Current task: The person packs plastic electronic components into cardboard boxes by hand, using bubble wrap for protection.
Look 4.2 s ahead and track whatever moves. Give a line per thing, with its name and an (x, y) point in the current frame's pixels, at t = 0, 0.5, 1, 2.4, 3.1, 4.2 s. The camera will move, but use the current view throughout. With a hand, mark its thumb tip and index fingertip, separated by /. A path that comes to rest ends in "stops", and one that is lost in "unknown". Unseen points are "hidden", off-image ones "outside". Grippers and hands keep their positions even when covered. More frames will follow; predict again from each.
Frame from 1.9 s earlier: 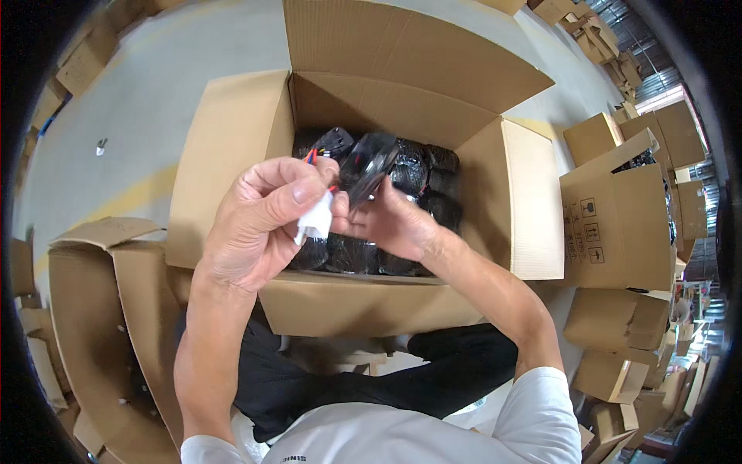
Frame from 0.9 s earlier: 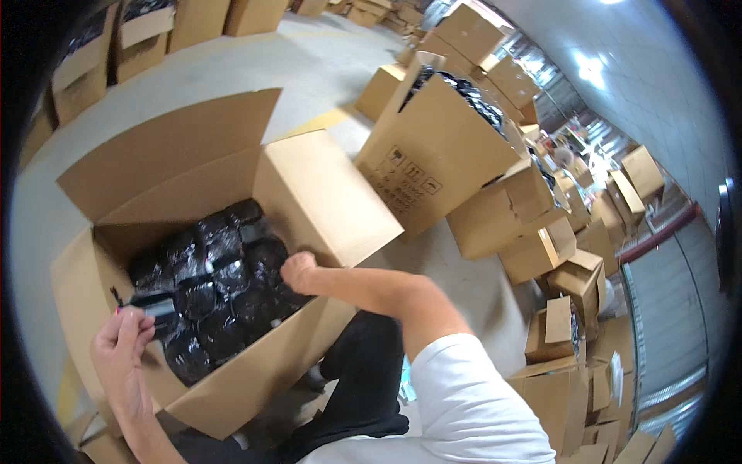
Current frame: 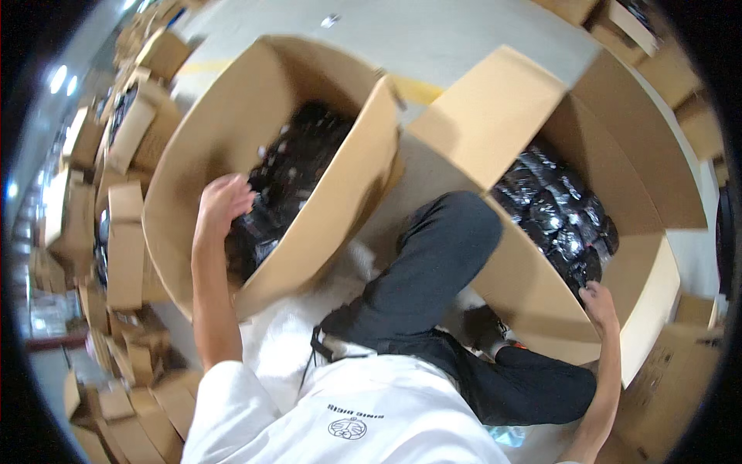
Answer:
bubble wrap sheet: (284, 336) (293, 331) (345, 267) (651, 152) (568, 227) (566, 223)
film-wrapped black component: (257, 232) (331, 200) stops
left hand: (242, 172)/(245, 175) (341, 295)/(337, 292) (330, 256)/(336, 251) (575, 121)/(582, 119) (487, 222)/(487, 217) (293, 177)/(293, 175)
right hand: (582, 292)/(586, 288) (586, 300)/(587, 297) (586, 281)/(591, 271) (674, 307)/(677, 296) (581, 311)/(579, 313) (605, 301)/(609, 306)

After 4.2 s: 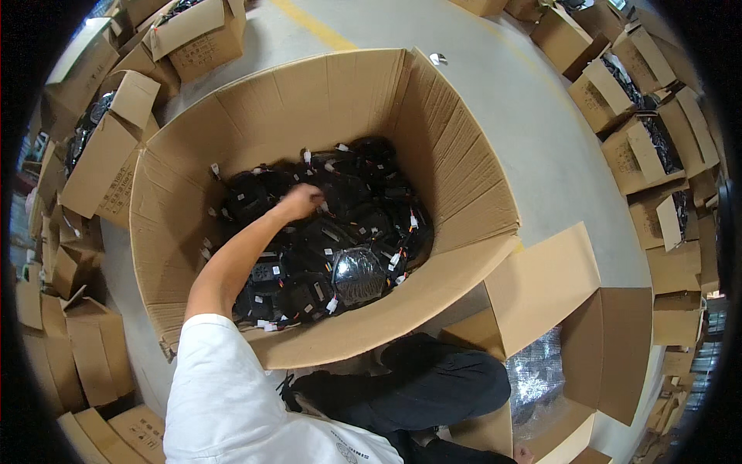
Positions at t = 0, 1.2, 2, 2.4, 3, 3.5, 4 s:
bunch of black wired components: hidden hidden hidden hidden hidden (325, 187) (337, 156)
left hand: (320, 202)/(321, 199) (319, 174)/(334, 163) (328, 175)/(347, 164) (329, 165)/(347, 146) (343, 169)/(347, 161) (333, 176)/(341, 172) (319, 140)/(325, 133)
right hand: (525, 436)/(525, 439) (519, 441)/(517, 444) (510, 455)/(509, 458) (507, 457)/(508, 460) (508, 456)/(506, 459) (509, 452)/(504, 459) (515, 446)/(510, 451)

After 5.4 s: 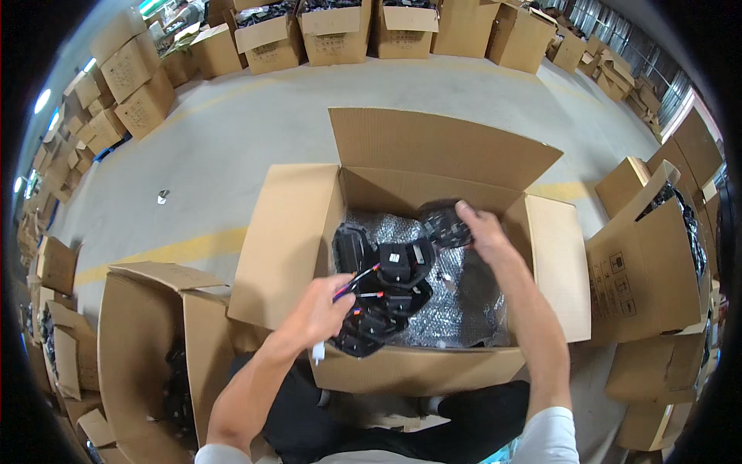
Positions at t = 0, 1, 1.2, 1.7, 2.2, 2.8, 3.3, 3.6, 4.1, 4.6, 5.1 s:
bunch of black wired components: (377, 284) (374, 290) (376, 294) (383, 307) (349, 285) (351, 290) (345, 296) (348, 294) (364, 312) (356, 318) (353, 317)
film-wrapped black component: (444, 224) hidden hidden hidden (356, 222) stops
film-wrapped black component: hidden (398, 250) (402, 249) (358, 241) (406, 227) stops
film-wrapped black component: hidden hidden hidden hidden hidden (371, 247) (434, 208) (447, 227) (440, 229) stops
film-wrapped black component: hidden hidden hidden hidden hidden hidden hidden (342, 268) (361, 281) (379, 275) (483, 234)
left hand: (355, 298)/(361, 285) (350, 301)/(359, 283) (351, 299)/(361, 285) (359, 305)/(361, 297) (356, 311)/(360, 305) (376, 325)/(373, 315) (372, 331)/(368, 320) (385, 336)/(382, 325) (394, 360)/(387, 352) (382, 358)/(381, 346) (386, 349)/(380, 340)
right hand: (462, 202)/(456, 216) (413, 260)/(396, 239) (415, 272)/(400, 226) (408, 264)/(416, 242) (436, 216)/(432, 219) (374, 255)/(390, 236) (447, 222)/(452, 205) (463, 245)/(459, 223) (368, 288)/(367, 269) (381, 274)/(381, 257) (491, 240)/(500, 231)

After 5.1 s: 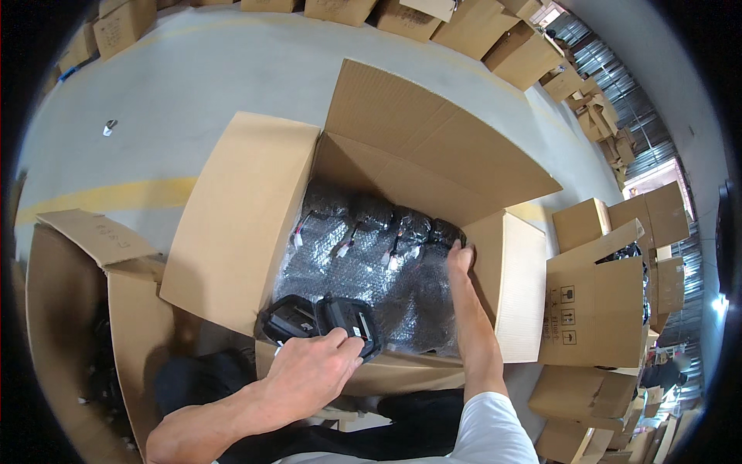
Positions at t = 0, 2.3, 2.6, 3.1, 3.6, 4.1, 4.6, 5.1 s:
film-wrapped black component: hidden (406, 215) (375, 250) hidden hidden hidden hidden hidden
film-wrapped black component: hidden hidden hidden hidden hidden hidden (148, 365) (70, 350)
left hand: (357, 365)/(349, 353) (283, 275)/(299, 250) (324, 276)/(327, 258) (379, 276)/(381, 273) (94, 292)/(97, 290) (159, 357)/(142, 333) (157, 380)/(146, 361) (65, 359)/(71, 339)
right hand: (452, 244)/(463, 236) (406, 248)/(362, 224) (395, 248)/(387, 241) (365, 283)/(365, 278) (327, 355)/(316, 325) (325, 352)/(317, 326) (321, 355)/(314, 326) (313, 347)/(310, 324)

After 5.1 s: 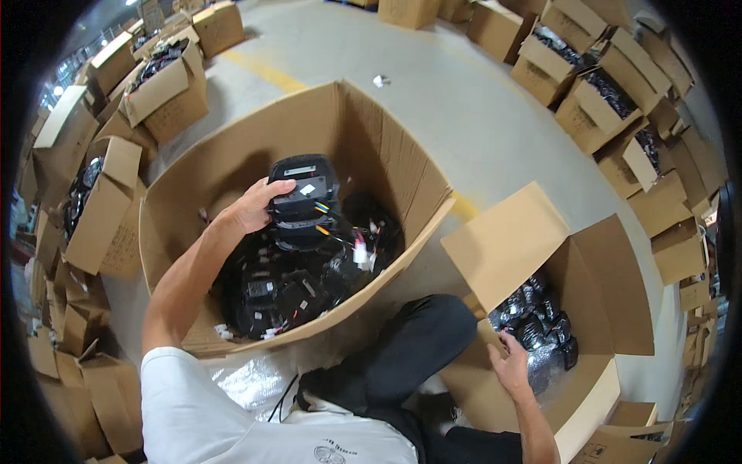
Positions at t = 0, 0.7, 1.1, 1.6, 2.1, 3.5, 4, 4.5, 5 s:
film-wrapped black component: (342, 275) (342, 275) (342, 275) (342, 275) (342, 275) (342, 275) (342, 275) (342, 272) (359, 266)
film-wrapped black component: (304, 226) (671, 285) (567, 354) (546, 360) (534, 358) hidden hidden hidden hidden
film-wrapped black component: (303, 186) (642, 304) (576, 293) (580, 295) (580, 301) (536, 358) hidden hidden hidden
film-wrapped black component: hidden hidden hidden hidden hidden hidden (309, 297) (309, 297) (325, 287)
left hand: (296, 185)/(307, 181) (627, 297)/(632, 260) (552, 271)/(557, 265) (557, 276)/(562, 269) (559, 283)/(564, 278) (560, 315)/(557, 310) (416, 189)/(414, 185) (329, 284)/(317, 269) (360, 271)/(334, 261)
right hand: (490, 347)/(500, 333) (657, 321)/(661, 292) (581, 355)/(572, 351) (552, 369)/(545, 365) (542, 366)/(534, 365) (523, 378)/(542, 367) (532, 380)/(542, 369) (508, 393)/(508, 390) (507, 395)/(509, 390)

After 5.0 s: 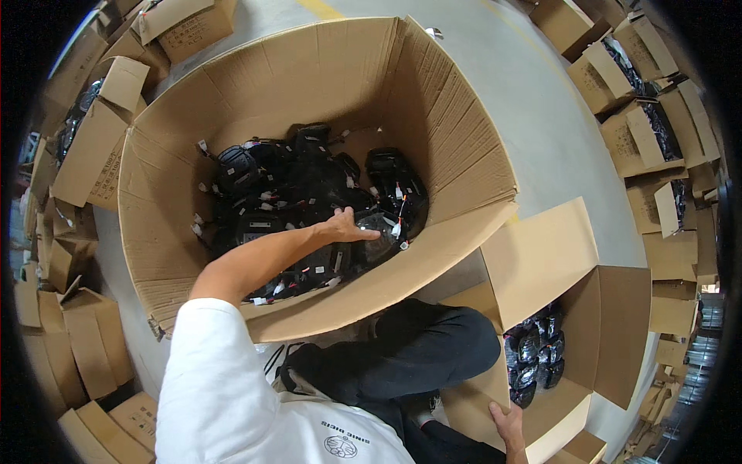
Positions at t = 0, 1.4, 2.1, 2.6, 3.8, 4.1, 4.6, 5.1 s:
film-wrapped black component: (377, 234) (631, 389) (568, 382) (483, 323) hidden hidden hidden (490, 325)
film-wrapped black component: (336, 255) (658, 379) (606, 275) (598, 289) hidden hidden hidden (499, 359)
left hand: (377, 241)/(349, 220) (596, 414)/(648, 307) (595, 266)/(599, 265) (598, 284)/(598, 287) (582, 377)/(581, 373) (594, 339)/(591, 333) (289, 229)/(281, 214) (278, 221)/(277, 202)
right hand: (491, 406)/(493, 401) (633, 395)/(629, 347) (560, 390)/(569, 386) (493, 330)/(495, 338) (497, 375)/(500, 368) (503, 373)/(505, 374) (512, 376)/(506, 383) (508, 377)/(503, 379)

